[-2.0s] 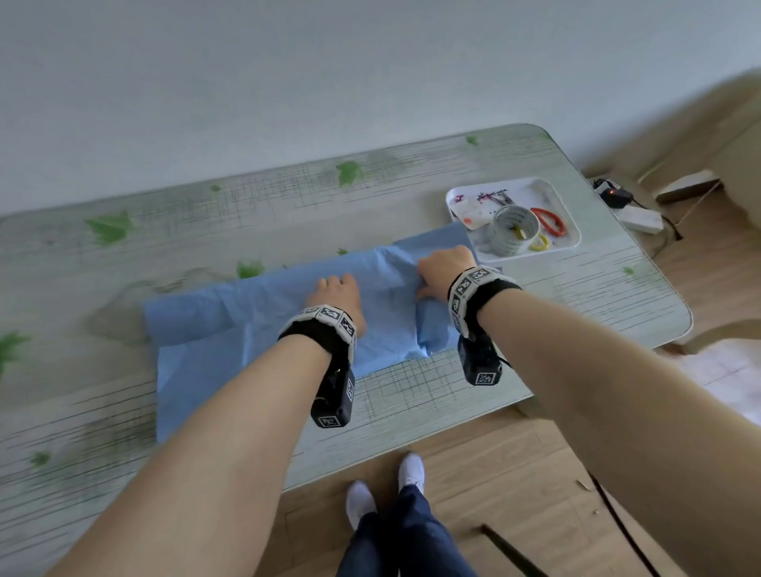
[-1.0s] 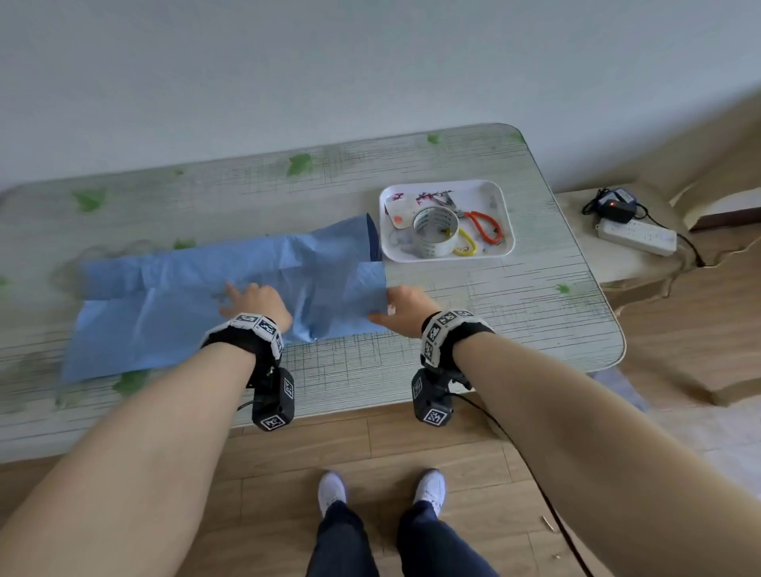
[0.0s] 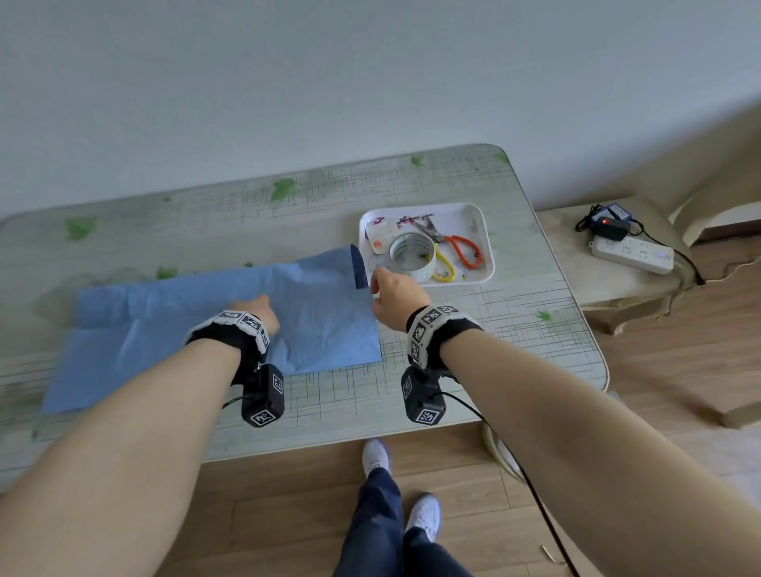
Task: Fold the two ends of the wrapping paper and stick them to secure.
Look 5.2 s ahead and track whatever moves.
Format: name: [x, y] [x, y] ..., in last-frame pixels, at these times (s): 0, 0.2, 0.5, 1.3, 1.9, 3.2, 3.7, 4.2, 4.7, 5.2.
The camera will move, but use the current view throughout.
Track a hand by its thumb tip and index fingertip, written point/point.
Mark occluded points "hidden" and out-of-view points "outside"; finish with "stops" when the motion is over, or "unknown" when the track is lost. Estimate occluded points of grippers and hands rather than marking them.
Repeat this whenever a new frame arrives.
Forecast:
roll of clear tape: [411, 256] [411, 256] [411, 256] [352, 297] [348, 300] [403, 283] [382, 289] [346, 330] [342, 335] [330, 334]
red and yellow scissors: [448, 249] [448, 249] [448, 249] [448, 249] [448, 249] [431, 287] [425, 289] [411, 305] [384, 301] [375, 296]
left hand: [259, 320]/[259, 312] [265, 308]/[261, 306] [347, 288]/[359, 291] [337, 310]/[349, 302] [351, 290]/[340, 294] [384, 252]/[396, 252] [370, 260]/[367, 260] [348, 282]/[352, 288] [342, 286]/[350, 287] [334, 283]/[340, 289]
right hand: [382, 296]/[377, 288] [379, 298]/[373, 293] [419, 289]/[417, 274] [369, 309]/[365, 299] [371, 272]/[369, 277] [431, 295]/[449, 292] [435, 301]/[449, 288] [407, 320]/[425, 293] [376, 320]/[392, 285] [376, 305]/[393, 278]

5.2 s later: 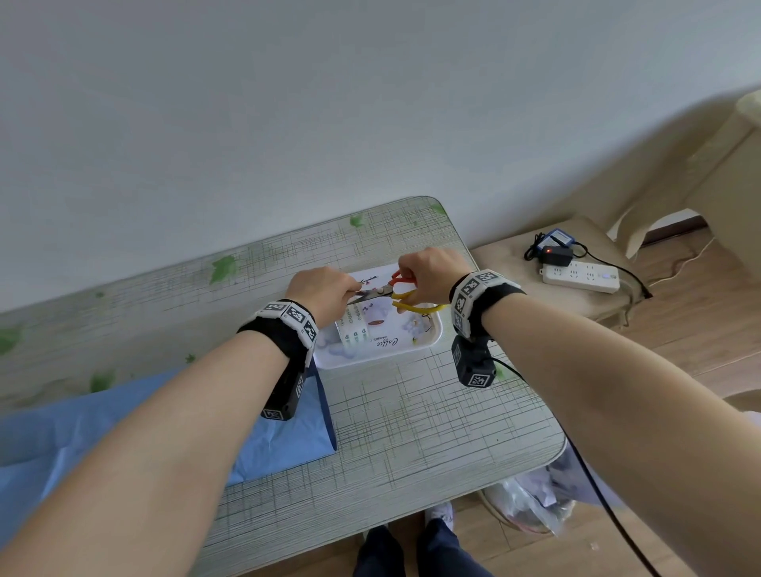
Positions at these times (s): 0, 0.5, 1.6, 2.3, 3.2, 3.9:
roll of clear tape: [352, 327] [356, 344] [344, 340] [260, 399] [192, 390] [314, 337]
red and yellow scissors: [396, 293] [414, 313] [351, 339] stops
left hand: [356, 280]/[361, 286] [360, 298]/[361, 306] [316, 288]/[320, 303] [258, 381]/[218, 339] [211, 413]/[197, 356] [167, 385]/[183, 377]
right hand: [395, 303]/[413, 277] [401, 326]/[431, 302] [340, 314]/[348, 316] [250, 371]/[257, 367] [249, 373]/[233, 347] [180, 375]/[190, 374]

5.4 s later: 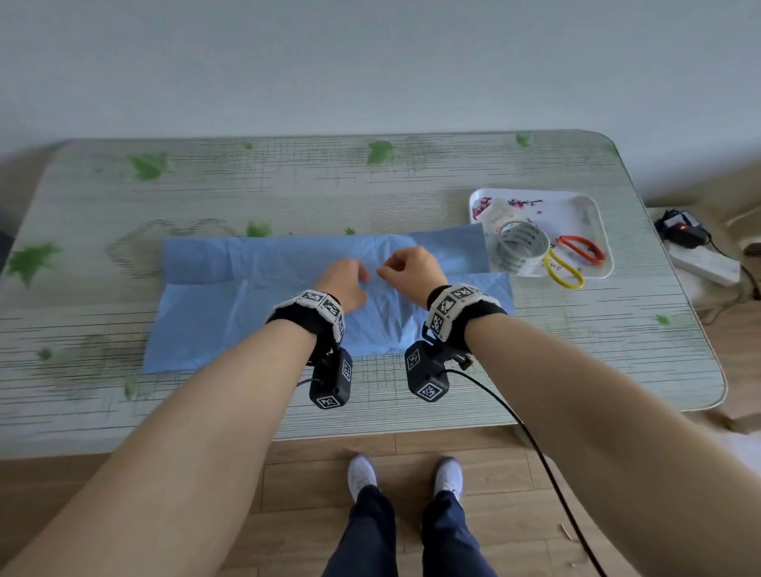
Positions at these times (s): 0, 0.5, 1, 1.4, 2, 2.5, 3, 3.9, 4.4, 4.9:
package in blue wrapping paper: [327, 297] [327, 297] [327, 297] [327, 297] [327, 297] [364, 295] [359, 283] [256, 247] [289, 273] [247, 319]
left hand: [358, 288]/[364, 277] [357, 273]/[354, 257] [344, 272]/[340, 244] [349, 277]/[359, 259] [381, 284]/[377, 275] [382, 284]/[382, 264] [379, 269]/[375, 252] [311, 260]/[307, 207] [323, 286]/[333, 281] [343, 301]/[327, 257]
right hand: [382, 269]/[386, 276] [389, 262]/[398, 270] [378, 253]/[380, 262] [386, 258]/[388, 266] [421, 269]/[432, 258] [407, 264]/[394, 244] [388, 262]/[405, 222] [372, 236]/[369, 242] [381, 280]/[379, 266] [386, 260]/[370, 238]

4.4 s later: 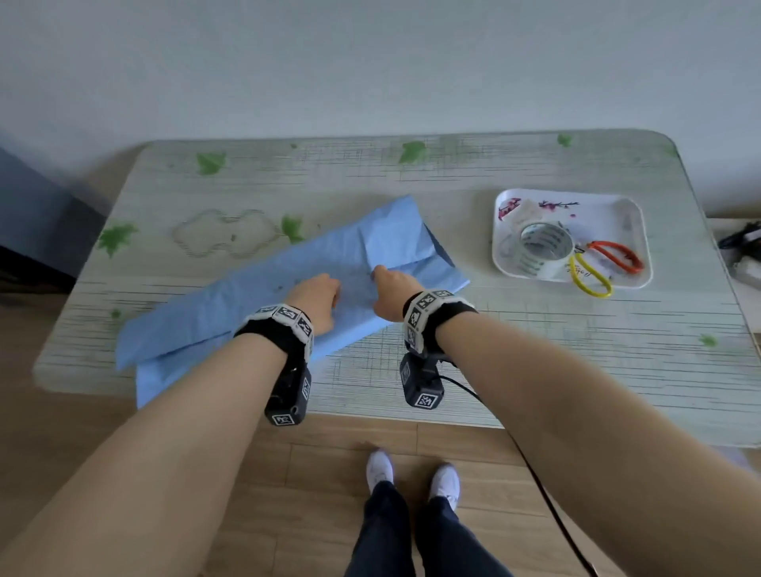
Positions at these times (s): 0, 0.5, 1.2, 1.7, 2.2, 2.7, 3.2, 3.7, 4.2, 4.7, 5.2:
package in blue wrapping paper: [285, 300] [245, 354] [256, 323] [243, 297] [238, 293] [241, 293] [237, 301] [241, 305] [244, 305] [234, 312] [201, 316]
left hand: [322, 309]/[332, 302] [345, 322]/[324, 277] [364, 311]/[353, 263] [355, 309]/[358, 284] [343, 284]/[344, 249] [341, 290]/[337, 252] [339, 278]/[336, 263] [348, 274]/[342, 266] [350, 279]/[351, 262] [340, 289]/[338, 272] [314, 282]/[309, 263]
right hand: [382, 297]/[378, 281] [385, 276]/[366, 254] [392, 291]/[395, 298] [366, 301]/[376, 299] [345, 294]/[371, 279] [411, 266]/[400, 274] [374, 280]/[387, 271] [397, 275]/[400, 279] [392, 278]/[407, 294] [387, 295]/[390, 304] [337, 333]/[344, 323]

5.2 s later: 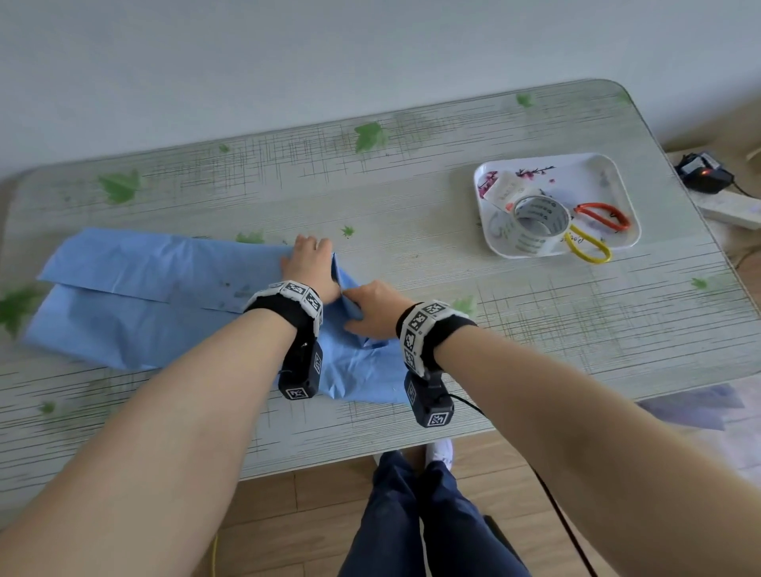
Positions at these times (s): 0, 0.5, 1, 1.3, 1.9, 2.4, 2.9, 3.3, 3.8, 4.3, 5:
package in blue wrapping paper: [226, 309] [224, 320] [220, 348] [221, 358] [227, 363] [228, 357] [212, 342] [203, 317] [212, 304] [223, 296] [233, 292]
left hand: [329, 274]/[324, 256] [333, 290]/[324, 257] [330, 324]/[328, 283] [322, 327]/[314, 286] [329, 349]/[331, 331] [300, 354]/[318, 330] [305, 361]/[312, 325] [292, 354]/[311, 325] [304, 332]/[322, 308] [323, 351]/[335, 304] [314, 347]/[340, 283]
right hand: [350, 321]/[357, 312] [321, 341]/[339, 289] [358, 332]/[346, 325] [370, 371]/[336, 340] [331, 383]/[337, 374] [301, 419]/[319, 385] [328, 398]/[309, 361] [331, 366]/[325, 356] [325, 360]/[318, 357] [339, 356]/[328, 339] [352, 315]/[343, 314]

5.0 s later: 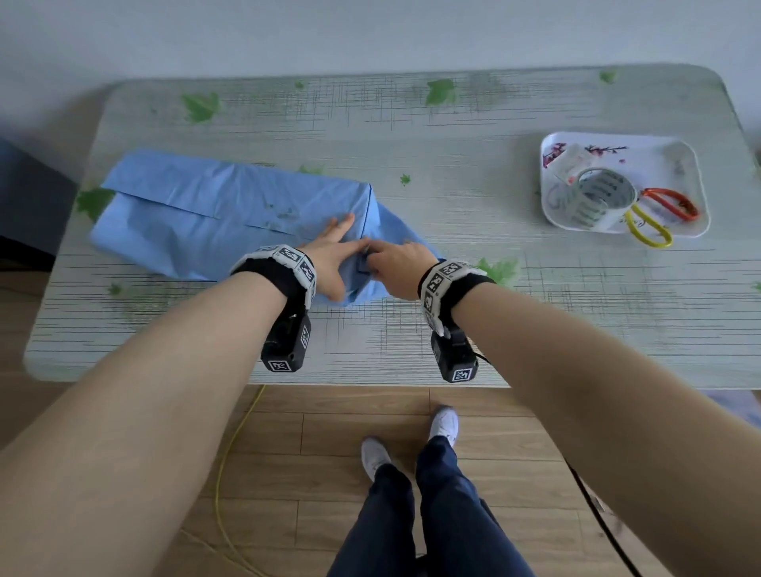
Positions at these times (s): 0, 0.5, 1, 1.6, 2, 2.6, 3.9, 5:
package in blue wrapping paper: [262, 226] [267, 231] [251, 223] [252, 222] [260, 227] [241, 222] [225, 266] [344, 248]
left hand: [335, 294]/[368, 236] [342, 318]/[366, 242] [319, 305]/[348, 225] [326, 304]/[353, 219] [349, 315]/[367, 221] [360, 300]/[348, 267] [331, 340]/[324, 303] [362, 341]/[373, 282]
right hand: [377, 269]/[367, 267] [373, 274]/[364, 271] [358, 305]/[363, 307] [348, 284]/[342, 276] [347, 275]/[359, 270] [370, 244]/[382, 243] [370, 323]/[359, 284] [391, 332]/[403, 325]

